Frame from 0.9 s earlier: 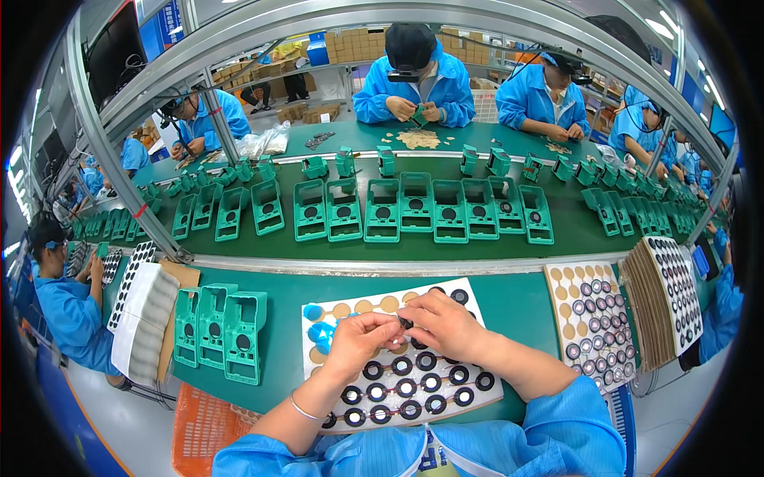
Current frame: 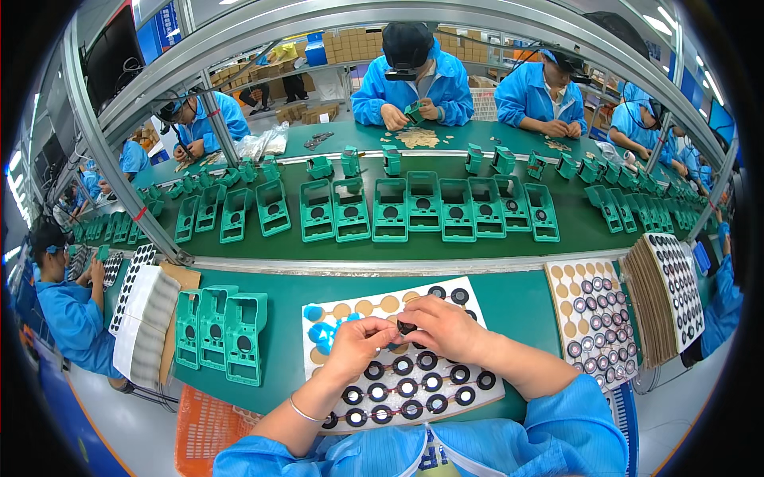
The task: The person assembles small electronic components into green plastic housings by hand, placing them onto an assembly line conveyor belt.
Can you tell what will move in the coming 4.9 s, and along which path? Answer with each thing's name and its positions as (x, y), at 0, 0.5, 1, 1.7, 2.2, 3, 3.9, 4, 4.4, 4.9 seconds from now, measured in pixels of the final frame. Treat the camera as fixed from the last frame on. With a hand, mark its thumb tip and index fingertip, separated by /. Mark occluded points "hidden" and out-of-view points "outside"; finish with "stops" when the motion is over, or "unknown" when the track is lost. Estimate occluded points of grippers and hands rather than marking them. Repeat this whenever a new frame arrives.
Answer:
small round black speaker: (406, 327) (399, 323) (486, 213) (486, 212) (485, 212) (487, 213) (485, 211) (485, 211) (490, 207) (490, 207)
small round black speaker: (579, 305) (579, 305) (579, 305) (579, 305) (579, 305) (579, 305) (579, 305) (579, 305) (579, 305) (556, 312)
small blue backing film: hidden (390, 334) (354, 329) (343, 330) (336, 330) (329, 327) (319, 322) (318, 320) (314, 320) (337, 327)
left hand: (394, 330)/(398, 332) (387, 329)/(390, 331) (356, 334)/(357, 330) (345, 332)/(347, 327) (338, 332)/(340, 326) (329, 329)/(330, 325) (318, 325)/(318, 323) (319, 324)/(319, 321) (316, 323)/(314, 320) (354, 323)/(353, 320)
right hand: (409, 339)/(403, 318) (403, 337)/(396, 313) (483, 224)/(481, 210) (488, 216)/(487, 212) (488, 220)/(485, 213) (491, 221)/(487, 207) (490, 220)/(490, 212) (492, 220)/(491, 212) (555, 269)/(555, 268) (541, 308)/(555, 293)

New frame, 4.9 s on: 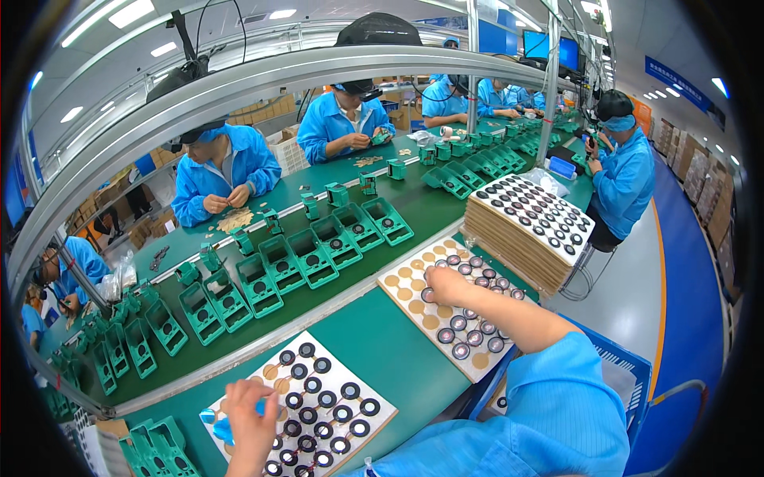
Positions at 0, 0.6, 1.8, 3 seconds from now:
small round black speaker: (429, 295) (324, 349) (318, 260) hidden
left hand: (272, 396)/(269, 394) (313, 344)/(326, 338) (254, 435)/(240, 418) (245, 438)/(235, 421)
right hand: (426, 298)/(431, 279) (328, 358)/(318, 341) (324, 264)/(317, 256) (332, 274)/(316, 257)

